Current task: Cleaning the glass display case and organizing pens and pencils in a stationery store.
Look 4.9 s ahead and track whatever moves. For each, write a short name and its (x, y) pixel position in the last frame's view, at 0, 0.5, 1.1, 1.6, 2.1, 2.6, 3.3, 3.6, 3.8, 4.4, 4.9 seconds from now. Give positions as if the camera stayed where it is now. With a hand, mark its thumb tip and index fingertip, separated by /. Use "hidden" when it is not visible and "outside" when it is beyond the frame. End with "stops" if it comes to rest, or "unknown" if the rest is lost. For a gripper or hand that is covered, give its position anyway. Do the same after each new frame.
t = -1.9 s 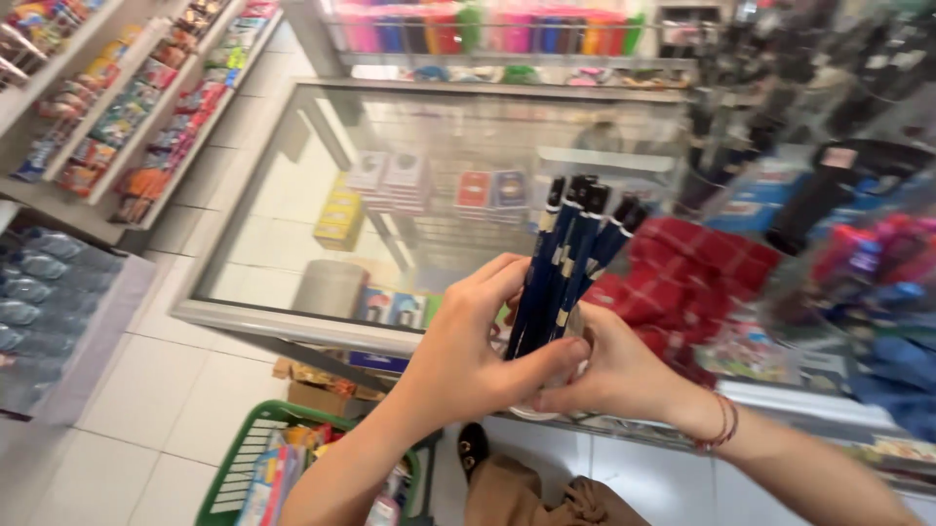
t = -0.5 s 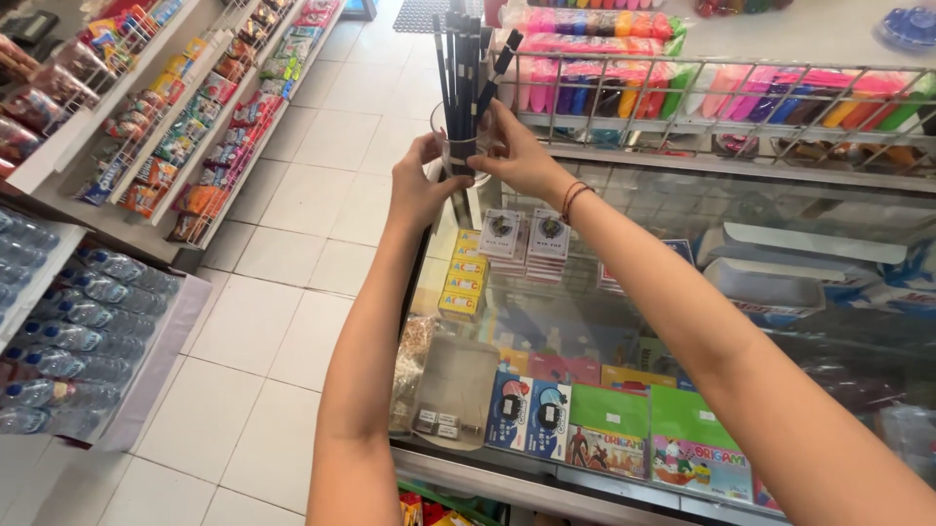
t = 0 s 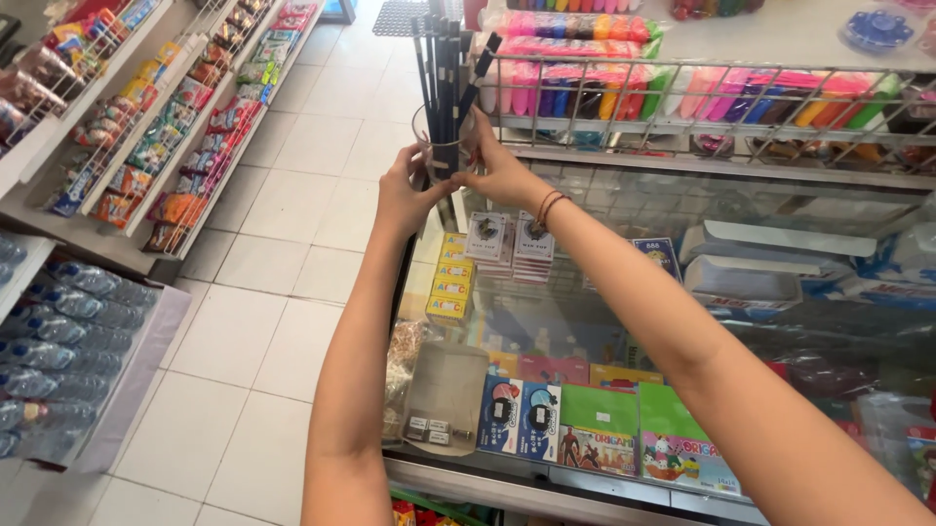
glass cup of dark pencils: (446, 124) (508, 103) (508, 103) (508, 103) (508, 103) (508, 103) (508, 103) (508, 103) (508, 103) hidden hidden
left hand: (457, 183)/(427, 148) (479, 227)/(441, 213) outside outside outside outside outside outside outside outside outside
right hand: (452, 182)/(468, 99) (529, 196)/(556, 145) outside outside outside outside outside outside outside outside outside

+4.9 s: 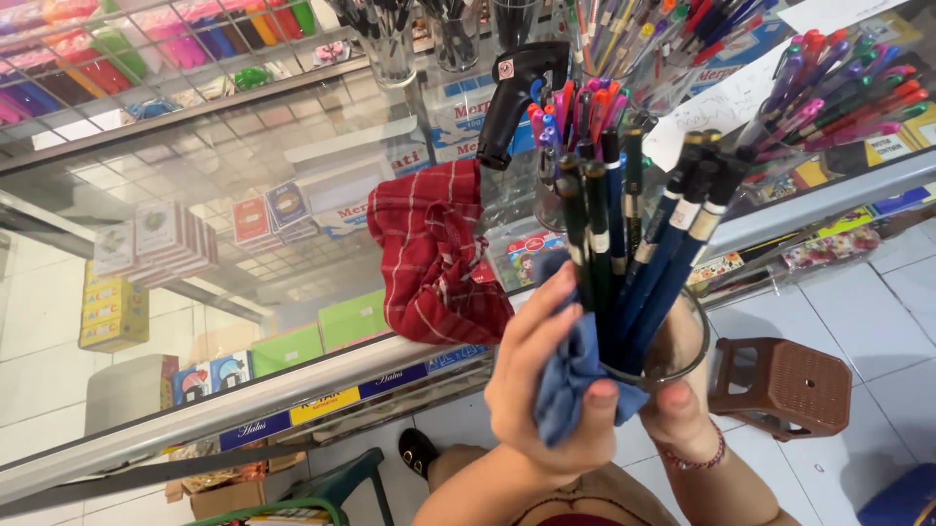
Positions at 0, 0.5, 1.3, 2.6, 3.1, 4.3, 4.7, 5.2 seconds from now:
glass cup of dark pencils: (636, 300) (710, 282) (669, 323) (664, 338) (668, 333) (662, 331) (679, 326) (653, 300)
blue cloth: (573, 373) (607, 453) (534, 367) (566, 439) (616, 412) (611, 398) (540, 395) (571, 372)
left hand: (618, 369)/(563, 305) (607, 491)/(588, 481) (569, 426)/(498, 284) (656, 486)/(541, 320) (660, 436)/(638, 390) (662, 424)/(637, 394) (581, 463)/(491, 327) (623, 394)/(589, 354)
right hand: (674, 400)/(622, 262) (798, 357)/(654, 241) (774, 366)/(629, 262) (787, 377)/(701, 289) (697, 358)/(639, 269) (721, 419)/(651, 270) (788, 371)/(698, 249) (694, 402)/(620, 269)

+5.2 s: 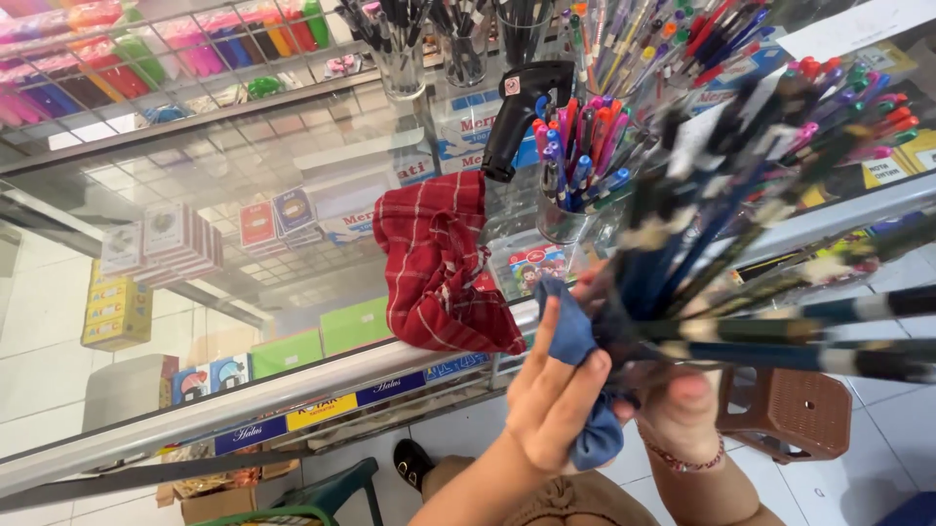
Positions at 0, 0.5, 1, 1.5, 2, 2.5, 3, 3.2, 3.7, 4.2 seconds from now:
glass cup of dark pencils: (665, 300) (646, 293) (678, 272) (664, 273) (615, 279) (606, 297) (596, 310) (567, 331) (550, 336) (529, 319)
blue cloth: (582, 365) (529, 354) (326, 235) (306, 248) stops
red checked cloth: (440, 263) (440, 263) (440, 263) (487, 272) (517, 375) (504, 363) (491, 362) (493, 408) (467, 378) (437, 383)
left hand: (631, 394)/(599, 351) (572, 340)/(558, 295) (371, 249)/(305, 212) (480, 292)/(485, 246) (543, 347)/(481, 304) (529, 376)/(491, 330) (533, 369)/(492, 349) (515, 358)/(487, 308) (582, 463)/(455, 329) (484, 367)/(425, 347)
right hand: (704, 399)/(633, 270) (610, 365)/(638, 259) (669, 348)/(645, 246) (670, 331)/(635, 246) (597, 371)/(593, 291) (689, 354)/(583, 283) (633, 392)/(600, 278) (649, 407)/(567, 257) (591, 318)/(554, 271) (601, 355)/(537, 270)

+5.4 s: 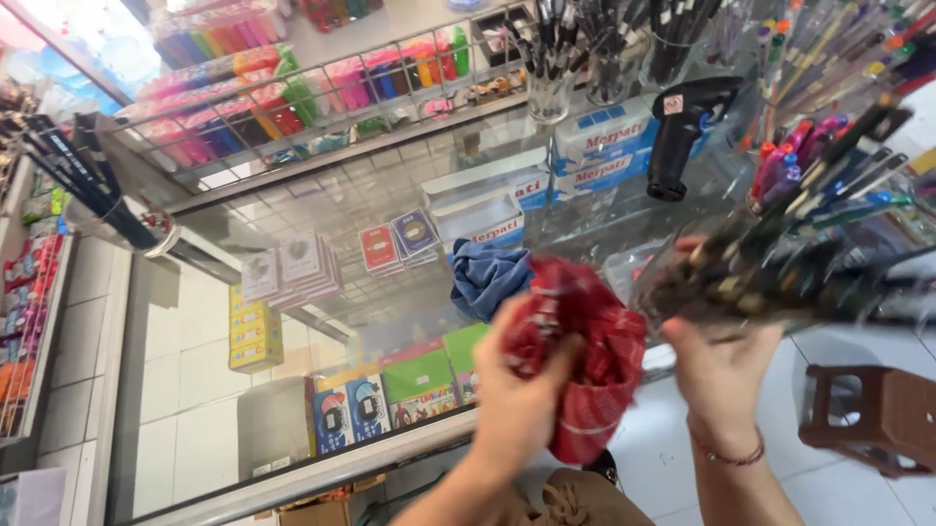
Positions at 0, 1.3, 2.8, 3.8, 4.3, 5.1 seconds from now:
glass cup of dark pencils: (114, 205) (105, 245) (140, 229) hidden hidden hidden
glass cup of dark pencils: (739, 278) (233, 223) (183, 197) hidden hidden hidden
glass cup of colorful pens: (797, 175) (797, 175) (797, 175) (797, 175) (890, 258) outside
blue cloth: (487, 275) (487, 275) (487, 275) (487, 275) (501, 334) (916, 422)
red checked cloth: (578, 351) (640, 292) stops
left hand: (582, 339)/(570, 300) (165, 272)/(77, 255) (198, 266)/(113, 260) (651, 369)/(683, 254) (508, 368)/(502, 298) (907, 430)/(867, 362)
right hand: (664, 322)/(706, 262) (284, 262)/(278, 208) (225, 239)/(251, 168) (803, 301)/outside (786, 312)/(842, 261) (923, 498)/(878, 397)

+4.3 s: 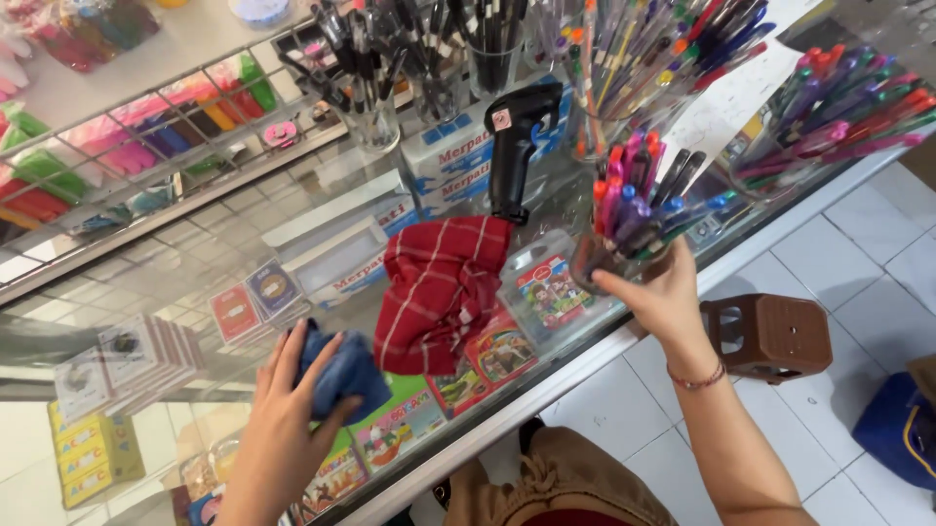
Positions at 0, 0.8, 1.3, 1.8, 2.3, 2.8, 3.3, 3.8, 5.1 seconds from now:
glass cup of colorful pens: (632, 226) (701, 331) (842, 297) (807, 281) (780, 317) (722, 311) (719, 320) (667, 319) (677, 306)
blue cloth: (342, 371) (658, 380) (661, 355) (662, 399) (708, 371) (658, 360) (671, 383) (613, 385) (617, 409)
left hand: (359, 403)/(333, 335) (660, 384)/(625, 330) (682, 363)/(672, 324) (654, 374)/(645, 357) (721, 410)/(689, 336) (661, 356)/(638, 293) (671, 390)/(620, 322) (615, 372)/(581, 313) (632, 407)/(584, 342)
right hand: (599, 274)/(633, 217) (705, 420)/(673, 334) (895, 337)/(765, 258) (720, 349)/(762, 279) (759, 418)/(766, 296) (797, 382)/(782, 277) (775, 367)/(704, 272) (766, 346)/(717, 271) (672, 393)/(637, 300)

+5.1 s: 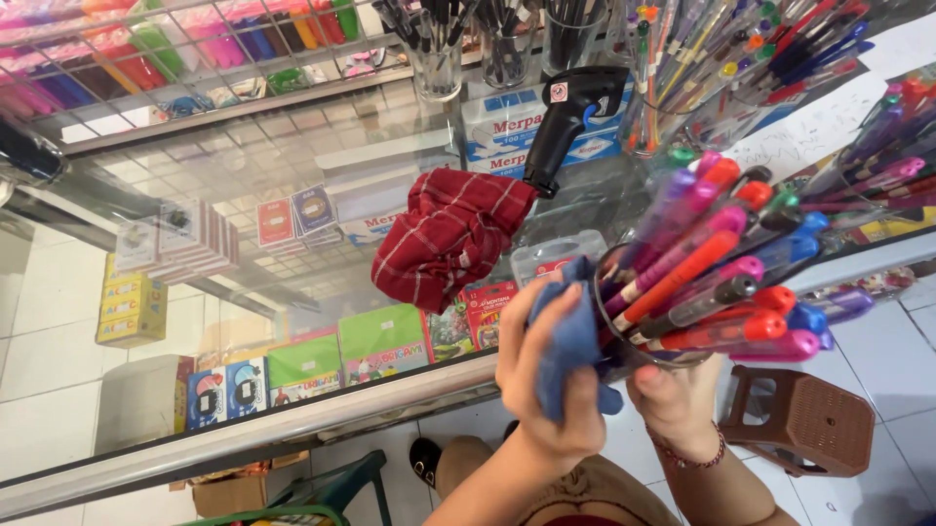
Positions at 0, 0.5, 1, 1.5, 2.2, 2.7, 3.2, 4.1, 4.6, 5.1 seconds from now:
glass cup of colorful pens: (676, 292) (688, 326) (779, 279) (763, 281) (739, 307) (748, 359) (708, 321) (544, 326) (434, 354) (343, 199)
blue cloth: (567, 339) (566, 328) (599, 342) (559, 250) stops
red checked cloth: (448, 237) (448, 237) (448, 237) (448, 215) (637, 362) (601, 398) (613, 411) (404, 359) (350, 384) (333, 318)
left hand: (593, 363)/(568, 292) (539, 300)/(577, 268) (629, 340)/(637, 342) (468, 270)/(455, 210) (669, 408)/(645, 345) (634, 493)/(588, 400) (653, 423)/(662, 421) (410, 382)/(402, 323) (348, 327)/(377, 312) (386, 391)/(349, 295)
right hand: (642, 372)/(643, 286) (649, 386)/(652, 261) (720, 308)/(819, 221) (739, 321)/(754, 257) (716, 414)/(671, 299) (819, 432)/(693, 273) (704, 427)/(695, 284) (558, 424)/(504, 339) (384, 398)/(417, 292) (336, 259)/(350, 215)

